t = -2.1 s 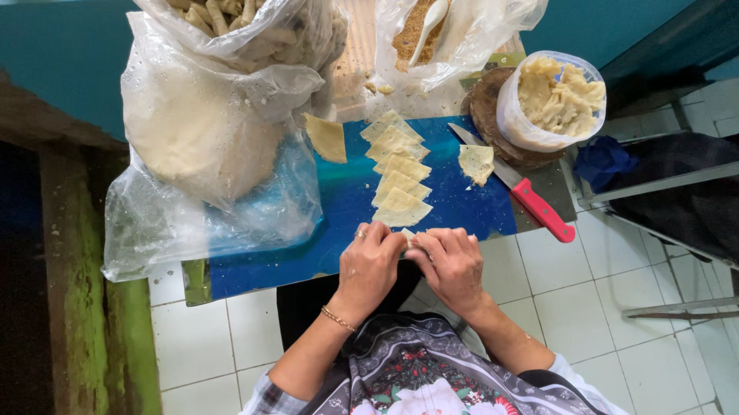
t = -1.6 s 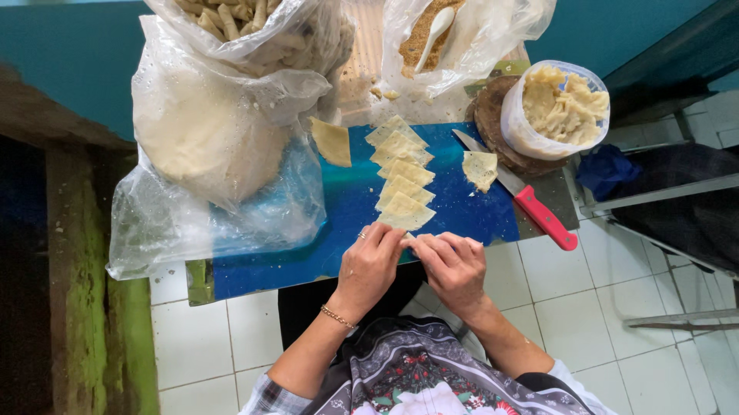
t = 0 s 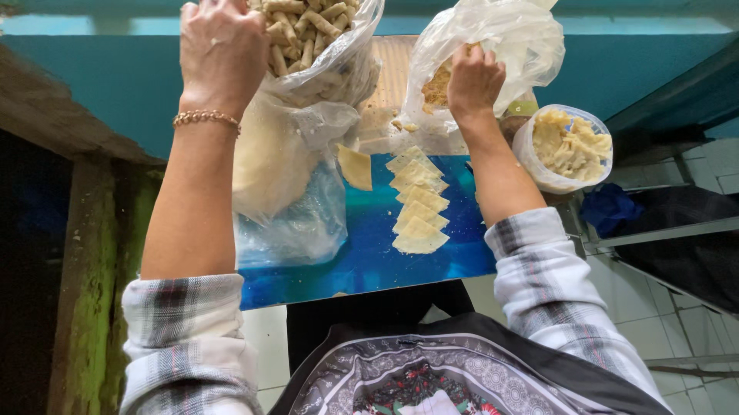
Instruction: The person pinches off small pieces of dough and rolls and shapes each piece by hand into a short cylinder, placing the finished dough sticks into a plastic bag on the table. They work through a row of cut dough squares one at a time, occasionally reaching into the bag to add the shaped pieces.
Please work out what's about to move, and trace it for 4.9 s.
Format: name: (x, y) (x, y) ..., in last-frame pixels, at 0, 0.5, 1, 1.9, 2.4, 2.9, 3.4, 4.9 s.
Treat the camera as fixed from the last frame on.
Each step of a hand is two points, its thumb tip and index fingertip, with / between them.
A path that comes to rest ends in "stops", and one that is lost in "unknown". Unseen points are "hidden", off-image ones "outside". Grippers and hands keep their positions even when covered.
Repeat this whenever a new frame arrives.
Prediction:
white plastic spoon: hidden (436, 104) (448, 113) (431, 239) (454, 84) (451, 107) stops
thin yellow dough wrapper: (419, 239) (419, 239) (419, 239) (419, 239) (419, 239) (420, 245) (422, 255) (421, 265)
left hand: (259, 20)/(252, 26) (415, 253)/(414, 247) (398, 257)/(399, 249) (414, 266)/(424, 248) (400, 254)/(390, 251) (403, 256)/(393, 252) (413, 262)/(412, 251) (415, 279)/(416, 273)
right hand: (463, 61)/(460, 58) (444, 98)/(442, 99) (461, 117)/(458, 124) (453, 240)/(445, 231) (464, 83)/(464, 82) (440, 246)/(449, 237) (429, 259)/(438, 245) (424, 270)/(427, 265)

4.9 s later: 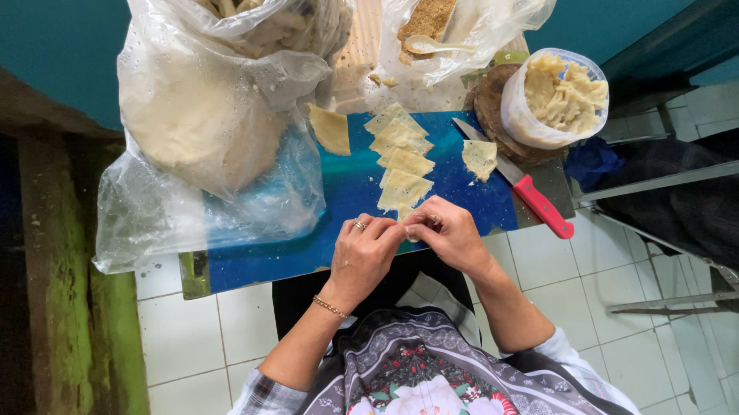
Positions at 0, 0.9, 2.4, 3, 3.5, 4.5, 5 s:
white plastic spoon: (433, 46) (433, 46) (433, 46) (433, 46) (433, 46) (419, 41) (454, 87)
left hand: (400, 237)/(401, 230) (401, 246)/(400, 240) (400, 239)/(407, 228) (401, 238)/(408, 221) (406, 236)/(400, 234) outside (417, 226)/(411, 195)
right hand: (410, 227)/(413, 222) (410, 243)/(413, 236) (413, 233)/(416, 226) (429, 232)/(418, 216) (421, 231)/(418, 221) (430, 37)/(428, 41) (466, 98)/(464, 103)

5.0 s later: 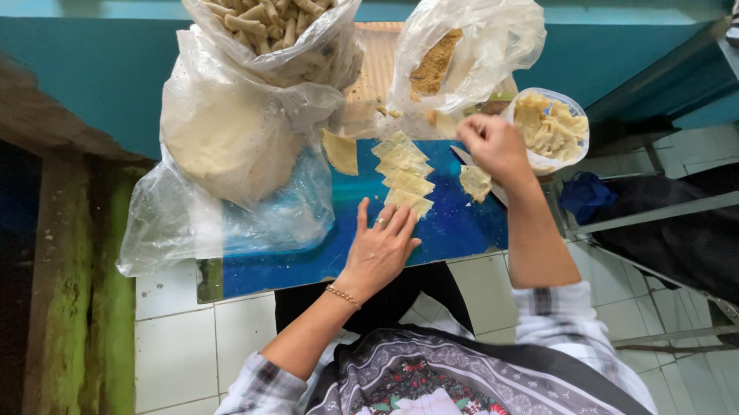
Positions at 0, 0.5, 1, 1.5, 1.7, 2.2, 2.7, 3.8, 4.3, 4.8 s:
white plastic spoon: (451, 120) (422, 197) (418, 198) (460, 90) (438, 63) (426, 81) stops
thin yellow dough wrapper: (410, 206) (410, 206) (410, 206) (410, 206) (410, 206) (407, 206) (408, 208) (408, 235) (406, 245) (407, 243)
left hand: (417, 242)/(413, 213) (396, 227)/(400, 210) (409, 222)/(413, 208) (392, 224)/(381, 218) (393, 221)/(385, 220) (399, 223)/(394, 216) (398, 225)/(401, 217) (403, 247)/(398, 245) (401, 260)/(404, 255) (401, 253)/(407, 245)
right hand: (462, 130)/(460, 134) (443, 197)/(435, 192) (447, 197)/(433, 189) (474, 92)/(466, 93) (448, 51)/(448, 51) (424, 210)/(431, 202) (419, 225)/(422, 207) (416, 252)/(415, 245) (412, 254)/(417, 250) (411, 247)/(413, 244)

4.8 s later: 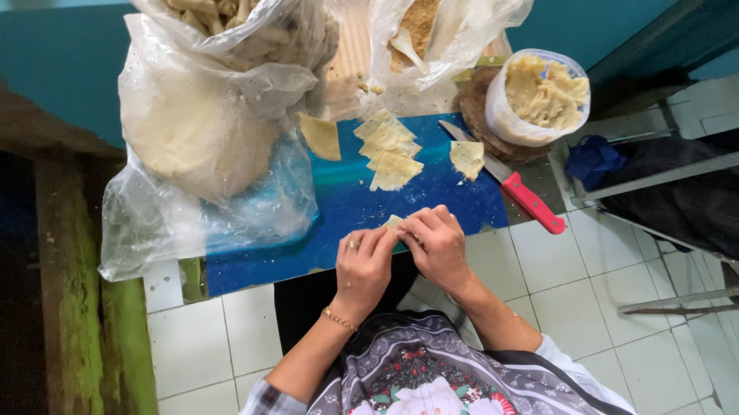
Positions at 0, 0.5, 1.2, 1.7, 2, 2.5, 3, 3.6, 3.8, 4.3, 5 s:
white plastic spoon: (408, 48) (408, 48) (408, 48) (408, 48) (408, 48) (408, 48) (400, 45) (403, 42) (405, 50) (414, 103) (402, 164)
thin yellow dough wrapper: (395, 226) (397, 230) (396, 231) (395, 226) (395, 219) (397, 204) hidden hidden hidden hidden hidden
left hand: (388, 238)/(394, 229) (383, 240)/(391, 235) (388, 235)/(391, 230) (390, 237)/(388, 231) (384, 227)/(387, 224) (391, 209)/(386, 208) outside (399, 196)/(388, 173) (388, 196)/(380, 187) (371, 185)/(369, 178) (383, 193)/(388, 178)
right hand: (399, 231)/(401, 227) (528, 136)/(536, 129) (416, 228)/(387, 213) (402, 239)/(405, 231) (410, 232)/(399, 216) (399, 211)/(394, 181) (406, 39)/(415, 37) (417, 38)/(412, 39) (414, 43)/(411, 43) (422, 99)/(423, 94) (425, 168)/(409, 156)

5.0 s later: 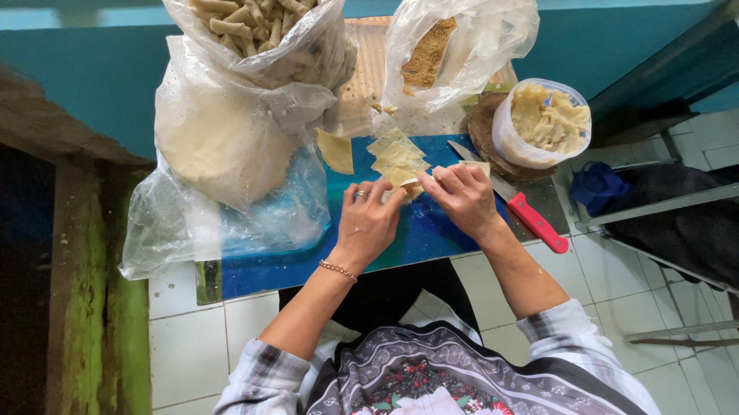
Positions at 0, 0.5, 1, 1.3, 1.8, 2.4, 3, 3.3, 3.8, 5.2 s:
white plastic spoon: (412, 182) (434, 65) (423, 69) stops
thin yellow dough wrapper: (405, 186) (405, 186) (405, 185) (406, 183) (404, 192) (399, 224) stops
left hand: (393, 209)/(399, 194) (391, 199)/(382, 197) (392, 203)/(384, 202) (398, 199)/(388, 199) (395, 198)/(389, 195) (391, 237)/(388, 225) (394, 243)/(396, 235) (396, 237)/(391, 226) (388, 241)/(378, 227) (397, 242)/(396, 232)
right hand: (434, 186)/(420, 174) (445, 59)/(439, 52) (418, 190)/(427, 183) (419, 187)/(428, 176) (421, 191)/(423, 180) (416, 233)/(423, 224) (408, 241)/(410, 229) stops

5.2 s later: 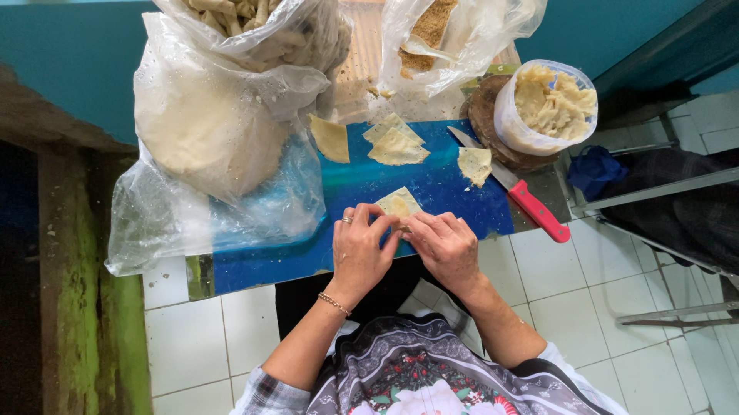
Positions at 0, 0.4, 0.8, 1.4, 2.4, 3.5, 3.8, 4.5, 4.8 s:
thin yellow dough wrapper: (398, 212) (399, 215) (399, 215) (407, 226) (410, 232) (407, 223) stops
thin yellow dough wrapper: (400, 198) (400, 198) (400, 199) (406, 204) (402, 188) (390, 178) stops
left hand: (397, 233)/(396, 223) (388, 231)/(393, 223) (389, 225)/(388, 216) (388, 195)/(389, 192) (391, 176)/(390, 169) (398, 232)/(395, 231) (399, 239)/(400, 237) (395, 240)/(405, 234) (401, 227)/(397, 229)
right hand: (405, 235)/(408, 218) (406, 236)/(408, 223) (408, 235)/(404, 219) (421, 242)/(412, 228) (423, 247)/(416, 233) (407, 237)/(412, 232) stops

